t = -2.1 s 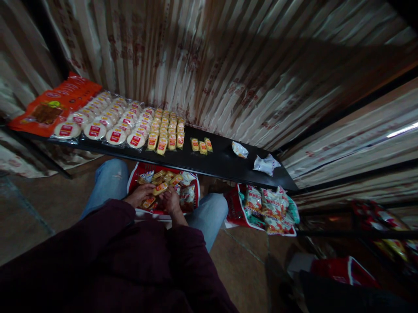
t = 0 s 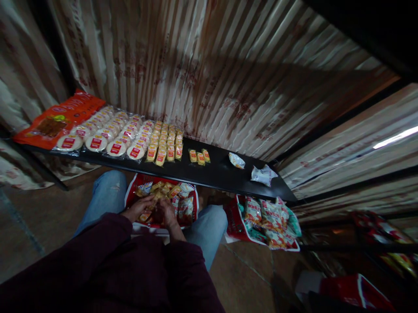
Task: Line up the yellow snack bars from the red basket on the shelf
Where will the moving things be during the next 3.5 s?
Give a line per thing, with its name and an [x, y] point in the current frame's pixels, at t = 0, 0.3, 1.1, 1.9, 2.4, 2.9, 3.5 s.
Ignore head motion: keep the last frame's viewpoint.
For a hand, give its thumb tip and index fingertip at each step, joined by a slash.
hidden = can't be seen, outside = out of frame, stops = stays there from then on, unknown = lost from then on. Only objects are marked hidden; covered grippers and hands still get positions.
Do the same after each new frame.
yellow snack bar with red label: [152, 203] [154, 203] [157, 203] [166, 188] [174, 166] [172, 160] [171, 158]
left hand: [155, 203]/[156, 197] [156, 203]/[155, 200] [157, 208]/[154, 206] [158, 196]/[162, 192] [165, 181]/[171, 169] stops
right hand: [160, 199]/[160, 200] [159, 200]/[158, 201] [159, 202]/[161, 202] [167, 196]/[169, 190] [176, 172]/[178, 166] [175, 166]/[176, 162] [174, 163]/[174, 160]

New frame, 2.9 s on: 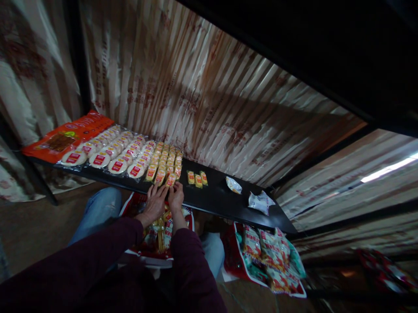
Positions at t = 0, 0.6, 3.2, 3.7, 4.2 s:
yellow snack bar with red label: hidden hidden [145, 234] [139, 233] [141, 224]
left hand: [162, 202]/[169, 188] [161, 201]/[168, 189] [147, 225]/[148, 219] [146, 222]/[144, 222] [143, 219]/[141, 218]
right hand: [172, 187]/[174, 184] [172, 184]/[172, 180] [148, 229]/[149, 225] stops

